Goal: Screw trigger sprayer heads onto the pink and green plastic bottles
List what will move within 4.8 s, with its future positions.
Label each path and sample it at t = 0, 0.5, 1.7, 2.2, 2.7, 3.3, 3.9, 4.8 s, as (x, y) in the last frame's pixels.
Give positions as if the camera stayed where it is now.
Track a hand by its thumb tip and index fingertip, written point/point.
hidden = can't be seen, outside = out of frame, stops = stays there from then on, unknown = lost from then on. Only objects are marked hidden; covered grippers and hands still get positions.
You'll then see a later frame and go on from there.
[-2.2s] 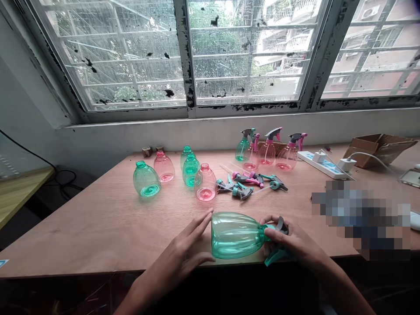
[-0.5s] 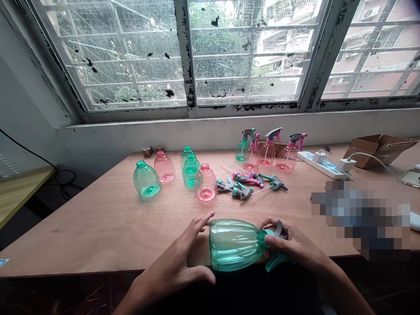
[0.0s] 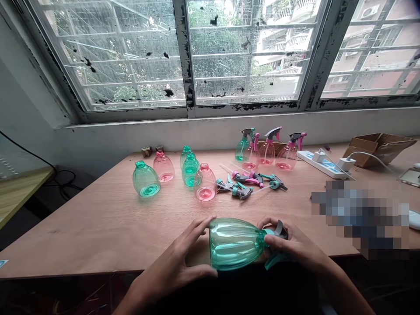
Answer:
green plastic spray bottle with trigger head: (240, 243) (241, 240) (241, 239) (240, 247) (240, 248) (262, 181) (276, 155) (275, 157)
left hand: (213, 273)/(214, 219) (211, 264)/(213, 218) (215, 281)/(211, 215) (215, 282)/(213, 221) (215, 268)/(215, 227) (208, 249)/(202, 206) (209, 249)/(208, 210) (201, 227)/(200, 204)
right hand: (262, 237)/(258, 233) (262, 232)/(258, 230) (262, 232)/(257, 230) (262, 239)/(256, 232) (261, 234)/(254, 229) (292, 191)/(291, 183) (272, 145)/(282, 145) (260, 219)/(256, 191)

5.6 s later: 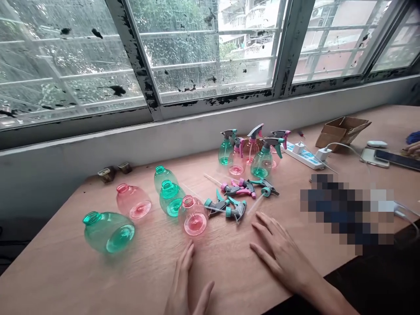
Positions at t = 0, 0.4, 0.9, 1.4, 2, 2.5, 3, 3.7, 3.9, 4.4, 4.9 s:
pink plastic bottle: (194, 217) (194, 217) (194, 217) (194, 217) (195, 215) (213, 272) (212, 272) (227, 280) (224, 276) (225, 279) (221, 276)
pink and gray trigger sprayer head: (241, 188) (241, 188) (241, 188) (241, 188) (241, 187) (265, 188) (350, 257) (276, 254) (271, 248) stops
left hand: (201, 280)/(194, 247) (217, 296)/(214, 257) (198, 296)/(192, 262) (194, 263)/(165, 233) (203, 233)/(182, 216) (211, 298)/(200, 265) (211, 299)/(199, 267) (223, 314)/(220, 273) (223, 307)/(213, 267) outside/(195, 257) (221, 308)/(191, 257)
right hand: (253, 244)/(250, 225) (257, 250)/(251, 232) (259, 253)/(251, 237) (261, 244)/(255, 221) (242, 192)/(240, 185) (273, 194)/(264, 184) (354, 246)/(340, 231) (272, 239)/(260, 227) (280, 265)/(261, 235) (262, 272)/(253, 254) (258, 274)/(255, 259)

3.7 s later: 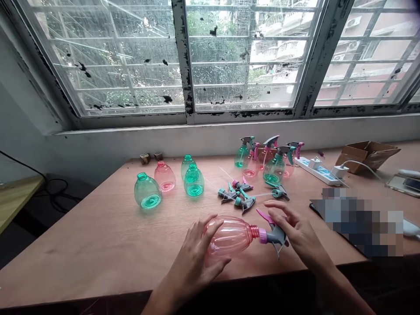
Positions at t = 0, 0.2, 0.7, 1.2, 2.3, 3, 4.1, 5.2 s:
left hand: (223, 255)/(225, 221) (223, 251)/(220, 217) (224, 257)/(208, 210) (222, 254)/(205, 209) (219, 248)/(208, 215) (224, 256)/(206, 211) (225, 266)/(209, 217) (224, 265)/(209, 216)
right hand: (269, 208)/(262, 205) (272, 224)/(261, 209) (258, 237)/(253, 222) (254, 232)/(254, 229) (256, 240)/(255, 232) (258, 238)/(256, 231) (260, 234)/(259, 228) (260, 235)/(258, 229)

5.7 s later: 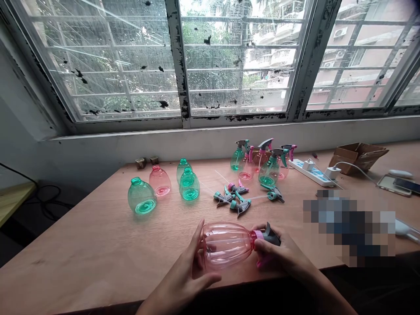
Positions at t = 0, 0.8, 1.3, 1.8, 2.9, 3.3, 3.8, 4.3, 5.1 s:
left hand: (219, 275)/(203, 220) (217, 264)/(212, 225) (214, 248)/(214, 231) (218, 267)/(202, 220) (216, 272)/(201, 224) (218, 276)/(202, 223) (215, 269)/(204, 224) (217, 272)/(204, 223) (217, 276)/(200, 223)
right hand: (253, 241)/(252, 235) (253, 244)/(251, 236) (250, 249)/(247, 235) (253, 241)/(252, 231) (253, 245)/(251, 233) (253, 246)/(252, 233) (253, 245)/(252, 233) stops

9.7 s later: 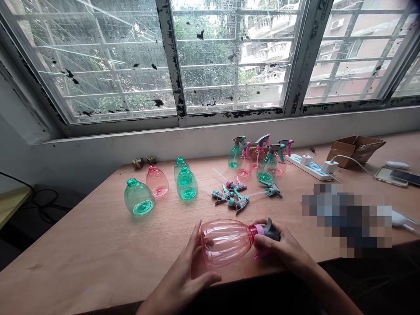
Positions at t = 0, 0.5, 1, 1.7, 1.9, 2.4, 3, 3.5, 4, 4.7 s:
left hand: (216, 273)/(200, 221) (215, 271)/(199, 219) (214, 268)/(197, 220) (213, 268)/(199, 222) (213, 266)/(199, 220) (214, 271)/(198, 221) (215, 271)/(200, 222) (213, 268)/(200, 221) (212, 265)/(199, 221) (214, 269)/(201, 224)

